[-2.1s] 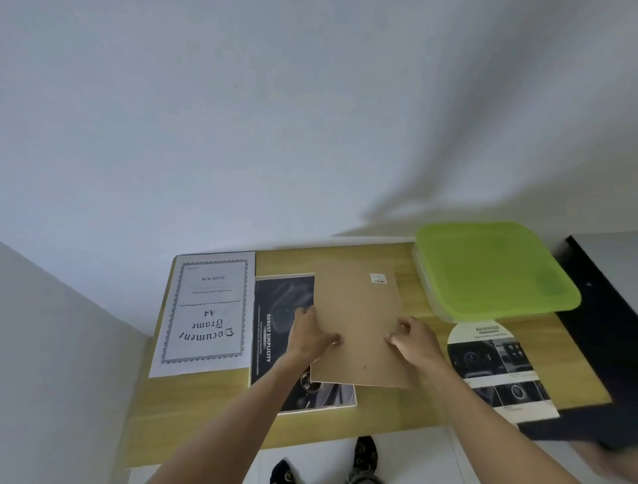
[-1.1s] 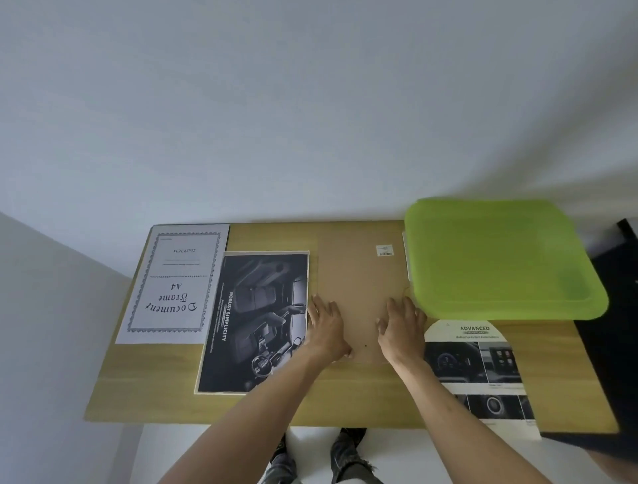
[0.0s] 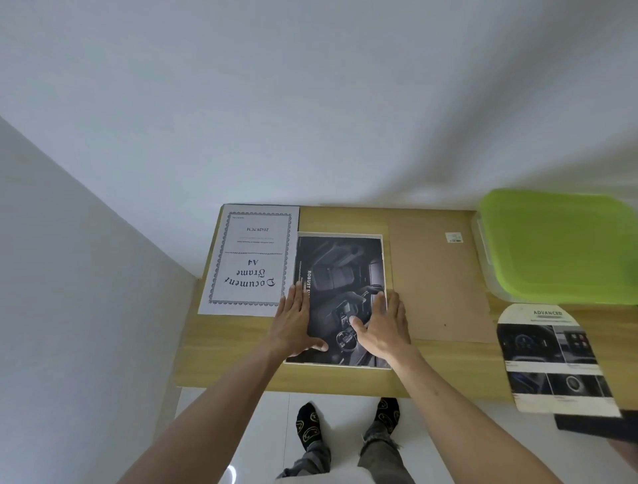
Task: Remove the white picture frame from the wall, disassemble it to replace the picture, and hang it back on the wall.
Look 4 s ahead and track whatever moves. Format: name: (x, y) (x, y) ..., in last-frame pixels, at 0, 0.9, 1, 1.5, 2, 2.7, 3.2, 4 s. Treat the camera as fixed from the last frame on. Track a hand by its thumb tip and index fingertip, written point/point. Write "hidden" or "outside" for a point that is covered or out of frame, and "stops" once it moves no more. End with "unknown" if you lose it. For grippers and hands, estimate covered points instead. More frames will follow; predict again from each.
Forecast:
dark car interior print: (338, 297) (351, 296) (356, 292) (373, 297) (396, 325) (498, 360) (532, 350) (531, 345)
left hand: (330, 346)/(303, 284) (323, 324)/(301, 287) (322, 321)/(306, 294) (338, 326)/(302, 330) (372, 385)/(351, 348) (477, 376)/(463, 350) (529, 360)/(514, 322) (554, 395)/(548, 361)
right hand: (353, 315)/(381, 291) (381, 304)/(374, 288) (385, 305)/(381, 286) (412, 322)/(408, 304) (475, 346)/(465, 338) (607, 396)/(609, 374) outside (615, 385)/(618, 356)

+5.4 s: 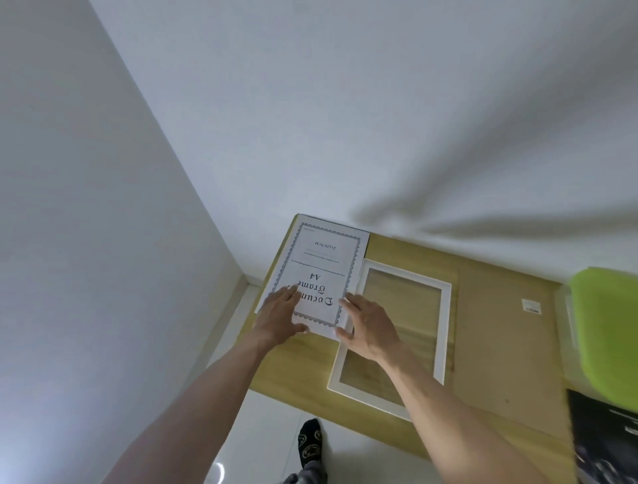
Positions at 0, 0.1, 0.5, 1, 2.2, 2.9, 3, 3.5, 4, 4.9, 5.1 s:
"Document Frame A4" sheet: (317, 273) (317, 272) (314, 273) (304, 266) (449, 312) (403, 348) (400, 348) (395, 341) stops
left hand: (310, 326)/(298, 288) (305, 329)/(296, 290) (299, 317)/(298, 301) (289, 293)/(285, 278) (391, 302)/(389, 274) (360, 332)/(376, 288) (358, 331)/(370, 290) (356, 323)/(358, 292) (357, 317)/(360, 298) (350, 310)/(356, 298) (350, 310)/(356, 296)
right hand: (335, 325)/(341, 296) (320, 330)/(328, 299) (318, 327)/(322, 311) (334, 315)/(321, 282) (524, 346)/(541, 298) (455, 359)/(464, 331) (447, 363)/(457, 334) (434, 355)/(450, 336) (429, 352)/(439, 337) (425, 344)/(442, 327) (426, 343)/(441, 327)

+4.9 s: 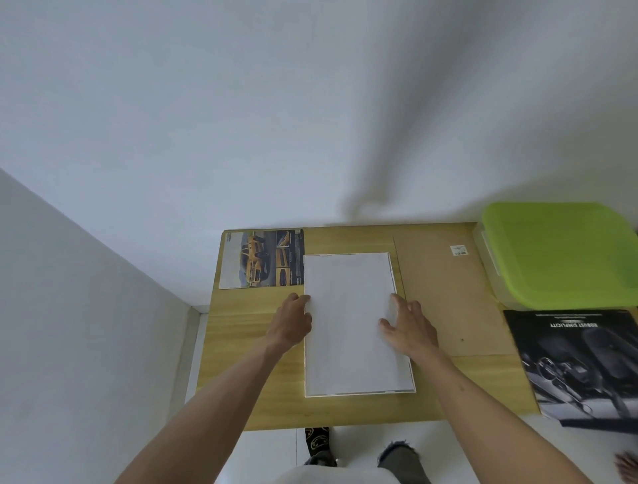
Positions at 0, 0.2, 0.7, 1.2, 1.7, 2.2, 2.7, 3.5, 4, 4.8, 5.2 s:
large brown backing board: (451, 288) (451, 288) (451, 288) (445, 290) (437, 292) (377, 293) (355, 317) (358, 328) stops
left hand: (306, 312)/(308, 298) (306, 312)/(308, 296) (336, 303)/(330, 289) (438, 316)/(416, 301) (412, 306)/(412, 291) (347, 338)/(338, 305) (313, 367)/(316, 335) (318, 366)/(307, 356) (312, 341)/(327, 287) (318, 341)/(330, 278) (334, 352)/(312, 300)
right hand: (383, 319)/(393, 297) (384, 317)/(393, 297) (421, 304)/(426, 287) (487, 322)/(498, 304) (472, 323)/(482, 307) (415, 336)/(426, 301) (390, 360)/(403, 324) (388, 370)/(403, 341) (389, 370)/(384, 296) (387, 365)/(375, 286) (389, 359)/(397, 316)

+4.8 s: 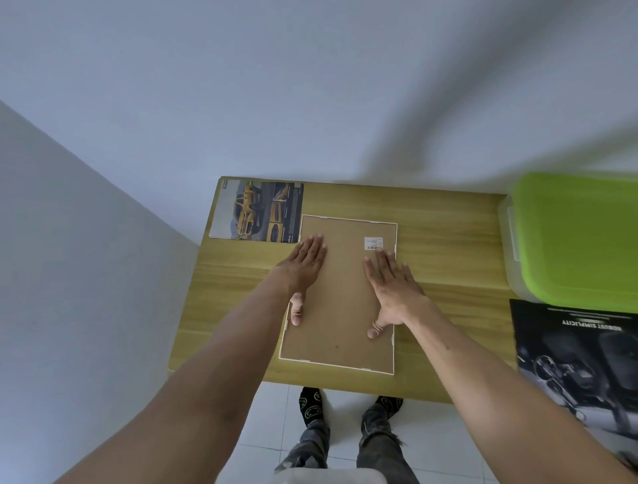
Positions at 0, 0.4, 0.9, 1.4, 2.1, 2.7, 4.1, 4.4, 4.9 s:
large brown backing board: (342, 290) (343, 291) (355, 302) (396, 262) hidden hidden hidden hidden hidden
large white picture frame: (342, 291) (343, 293) (354, 304) (394, 264) (623, 338) outside outside outside outside
left hand: (300, 302)/(321, 239) (314, 315)/(300, 259) (309, 291)/(309, 272) (357, 241)/(350, 212) outside unknown
right hand: (368, 337)/(370, 254) (369, 331)/(388, 288) (406, 314)/(414, 300) (467, 258)/(481, 232) outside unknown

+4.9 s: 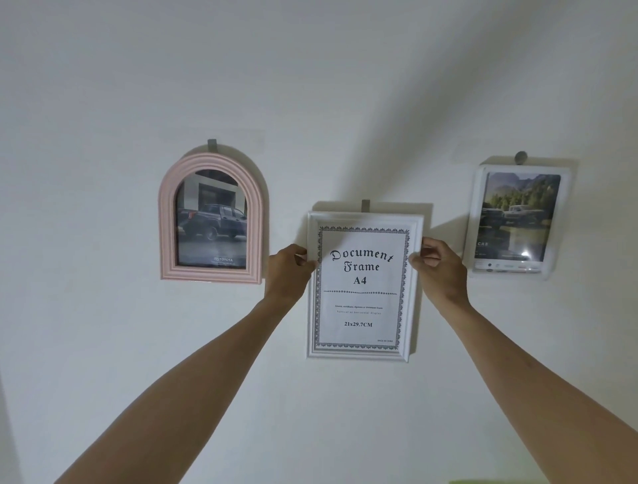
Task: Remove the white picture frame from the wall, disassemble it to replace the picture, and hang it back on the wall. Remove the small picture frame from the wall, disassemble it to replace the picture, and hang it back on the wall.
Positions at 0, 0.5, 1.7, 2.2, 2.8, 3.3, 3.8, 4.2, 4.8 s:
small white picture frame: (516, 220) (516, 220) (516, 220) (517, 223) (499, 243) (387, 373) outside outside outside
small truck picture with specification table on back: (516, 219) (516, 219) (516, 219) (517, 221) (497, 241) (385, 369) outside hidden hidden
left hand: (314, 263)/(309, 255) (313, 262)/(303, 252) (474, 223)/(460, 200) (485, 227)/(477, 221) (463, 242)/(448, 234) (345, 369)/(335, 366) outside outside outside
right hand: (413, 257)/(414, 246) (411, 266)/(417, 254) (559, 223)/(572, 206) (561, 229)/(563, 218) (544, 250)/(549, 231) (434, 377)/(432, 354) outside outside outside

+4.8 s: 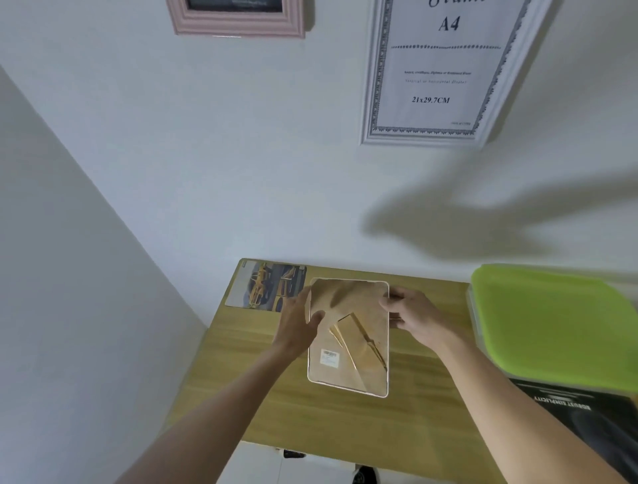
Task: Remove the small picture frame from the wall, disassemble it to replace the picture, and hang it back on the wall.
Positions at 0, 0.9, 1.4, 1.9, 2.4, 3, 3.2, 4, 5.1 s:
small white picture frame: (348, 336) (346, 345) (341, 351) stops
small brown backing with stand: (348, 336) (345, 340) (339, 345) (341, 349) (352, 343) (420, 329) (429, 330) (432, 327) (426, 328)
left hand: (322, 312)/(312, 285) (313, 322)/(319, 302) (309, 315)/(310, 311) (316, 325)/(316, 314) (318, 336)/(319, 333) (395, 347)/(395, 324) (406, 343)/(403, 337) (407, 350)/(402, 340) (320, 361)/(312, 357)
right hand: (380, 306)/(378, 306) (371, 320)/(375, 303) (361, 323)/(366, 312) (369, 320)/(372, 332) (381, 316)/(384, 322) (435, 344)/(447, 327) (438, 356)/(449, 334) (445, 356)/(453, 338) (359, 363)/(366, 357)

